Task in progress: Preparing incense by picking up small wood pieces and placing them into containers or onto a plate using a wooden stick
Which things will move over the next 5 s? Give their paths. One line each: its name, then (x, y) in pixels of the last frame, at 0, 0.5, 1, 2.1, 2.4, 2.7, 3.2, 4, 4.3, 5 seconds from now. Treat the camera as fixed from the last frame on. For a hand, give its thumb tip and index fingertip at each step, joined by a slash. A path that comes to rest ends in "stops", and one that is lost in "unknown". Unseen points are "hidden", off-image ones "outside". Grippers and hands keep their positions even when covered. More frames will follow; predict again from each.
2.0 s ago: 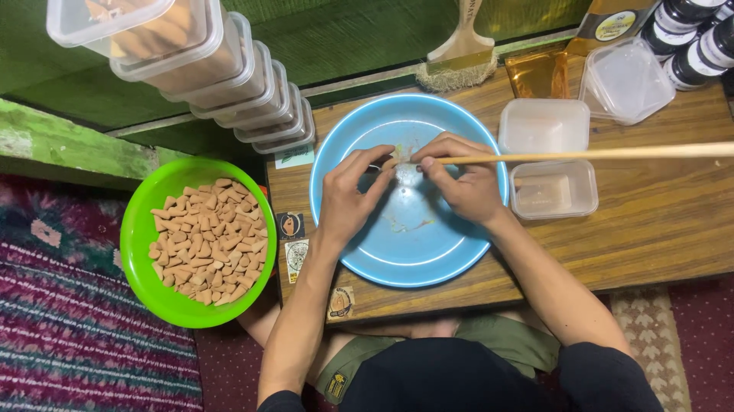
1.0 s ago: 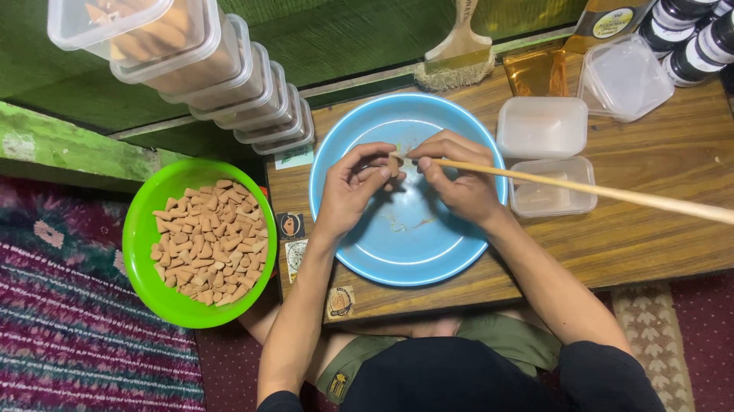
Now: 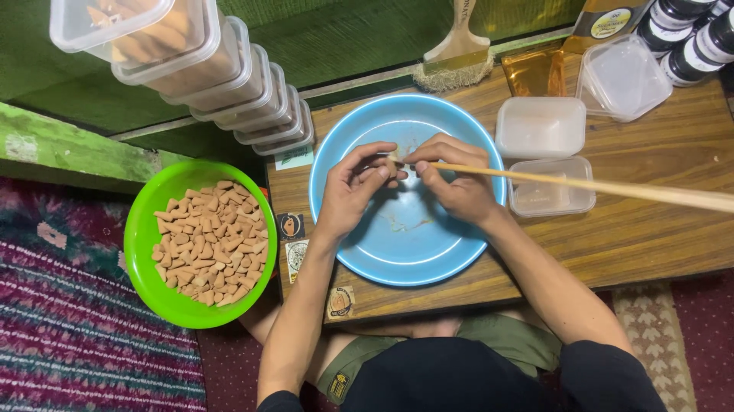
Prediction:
long thin wooden-handled brush: (556, 180) (543, 209) (524, 237) (520, 240) (529, 217) (553, 192) (554, 184) (557, 172) (557, 179) (552, 200)
left hand: (388, 168)/(392, 143) (371, 158)/(376, 149) (368, 158)/(374, 153) (376, 159)/(371, 153) (373, 159)/(368, 149) (376, 159)/(371, 145) (392, 170)/(385, 153) (391, 167)/(388, 150) stops
right hand: (415, 157)/(407, 164) (412, 169)/(403, 175) (402, 181)/(395, 187) (410, 173)/(401, 171) (406, 174)/(398, 178) (408, 171)/(401, 179) (419, 158)/(410, 164) (414, 161)/(406, 171) (410, 169)/(404, 177) (412, 164)/(404, 171)

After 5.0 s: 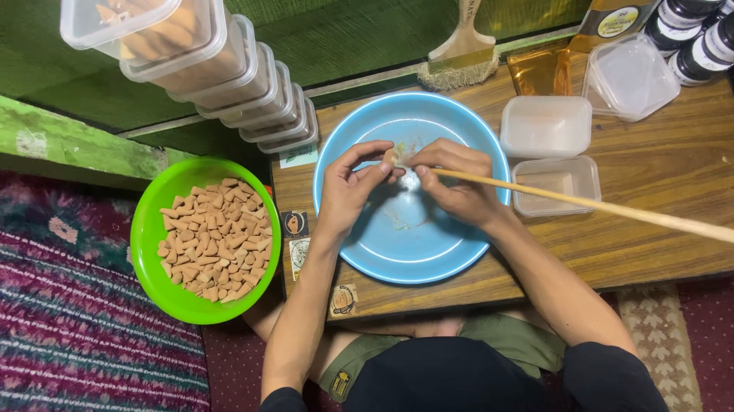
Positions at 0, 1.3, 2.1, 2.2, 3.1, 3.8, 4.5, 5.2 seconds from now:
long thin wooden-handled brush: (556, 197) (543, 221) (570, 167) (574, 158) outside outside (562, 192) (486, 179)
small tan wood chip: (391, 158) (383, 157) (388, 162) (392, 167) (547, 176) hidden hidden (527, 176)
left hand: (389, 164)/(390, 143) (372, 158)/(375, 147) (386, 164)/(389, 143) (389, 168)/(391, 148) (551, 180)/(550, 171) (530, 175)/(541, 173) (298, 174)/(289, 176) (165, 236)/(160, 224)
right hand: (415, 161)/(407, 168) (409, 175)/(398, 175) (421, 168)/(415, 179) (423, 165)/(416, 175) (720, 90)/(699, 70) outside/(714, 71) (456, 153)/(446, 151) (417, 160)/(414, 160)

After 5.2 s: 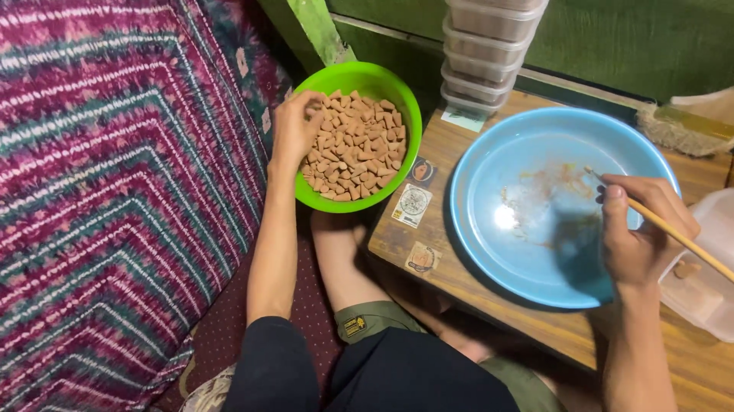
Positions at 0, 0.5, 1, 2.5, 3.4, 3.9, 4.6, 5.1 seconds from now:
long thin wooden-handled brush: (682, 240) (681, 243) outside outside outside outside outside outside
small tan wood chip: hidden (318, 108) (462, 111) (584, 168) (584, 171) (585, 163) stops
left hand: (321, 112)/(325, 100) (327, 113)/(321, 102) (454, 107)/(455, 93) (585, 170)/(592, 151) (585, 177)/(588, 158) (581, 164)/(591, 151) stops
right hand: (618, 181)/(606, 181) (615, 180)/(604, 181) (633, 181)/(617, 179) (637, 183)/(625, 179) (633, 182)/(622, 179) (623, 185)/(614, 184) stops

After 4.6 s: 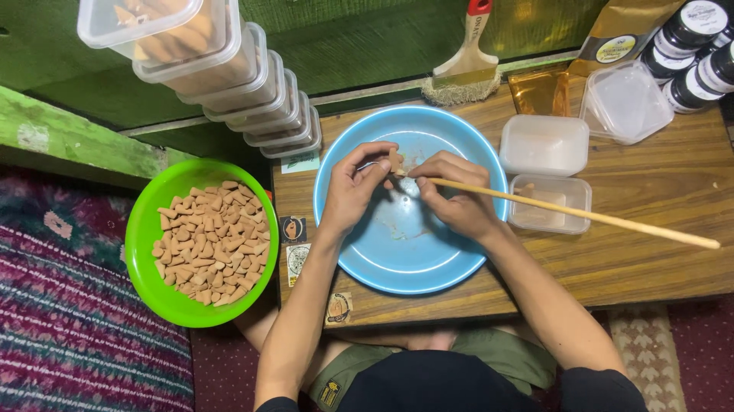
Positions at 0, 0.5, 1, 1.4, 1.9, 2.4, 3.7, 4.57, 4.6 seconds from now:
long thin wooden-handled brush: (550, 207) (550, 211) (545, 225) (544, 224) (549, 210) (548, 225) (555, 211) (540, 224) (551, 215)

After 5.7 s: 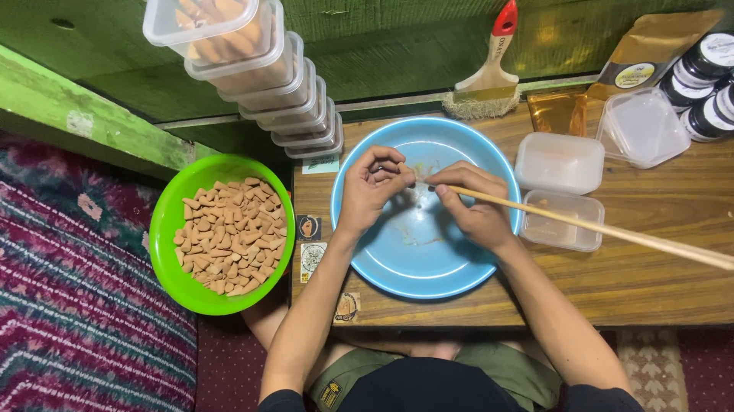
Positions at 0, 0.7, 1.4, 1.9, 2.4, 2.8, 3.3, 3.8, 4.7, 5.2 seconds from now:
long thin wooden-handled brush: (568, 220) (562, 222) (559, 231) (570, 213) (559, 231) (566, 229) (570, 218) (561, 231) (567, 211) (564, 231)
left hand: (412, 175)/(400, 157) (419, 177)/(409, 162) (416, 175)/(416, 158) (408, 171)/(402, 159) (414, 174)/(411, 157) (413, 172)/(413, 154) stops

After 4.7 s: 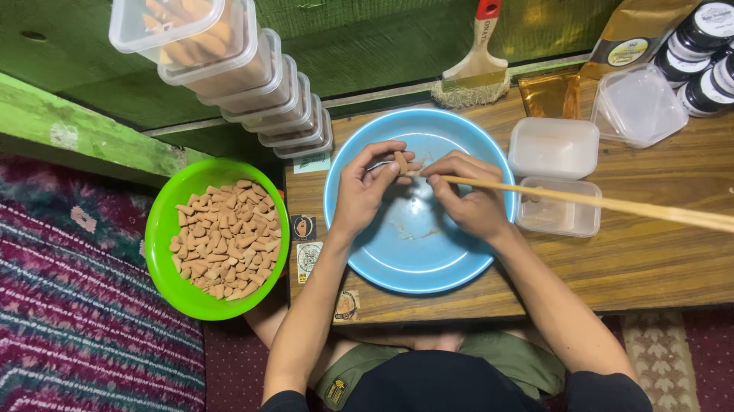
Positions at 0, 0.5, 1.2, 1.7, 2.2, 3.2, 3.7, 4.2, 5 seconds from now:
long thin wooden-handled brush: (562, 196) (560, 217) (555, 222) (559, 205) (555, 223) (551, 220) (543, 228) (531, 243) (529, 246)
left hand: (399, 165)/(405, 145) (406, 170)/(408, 146) (405, 169)/(408, 146) (402, 167)/(410, 147) (401, 168)/(409, 146) (386, 160)/(389, 147) stops
right hand: (428, 170)/(423, 175) (432, 165)/(423, 166) (430, 166)/(421, 166) (427, 171)/(419, 175) (433, 166)/(423, 169) (423, 175)/(414, 178) (424, 176)/(414, 178) (420, 184)/(410, 186) (421, 185)/(411, 187)

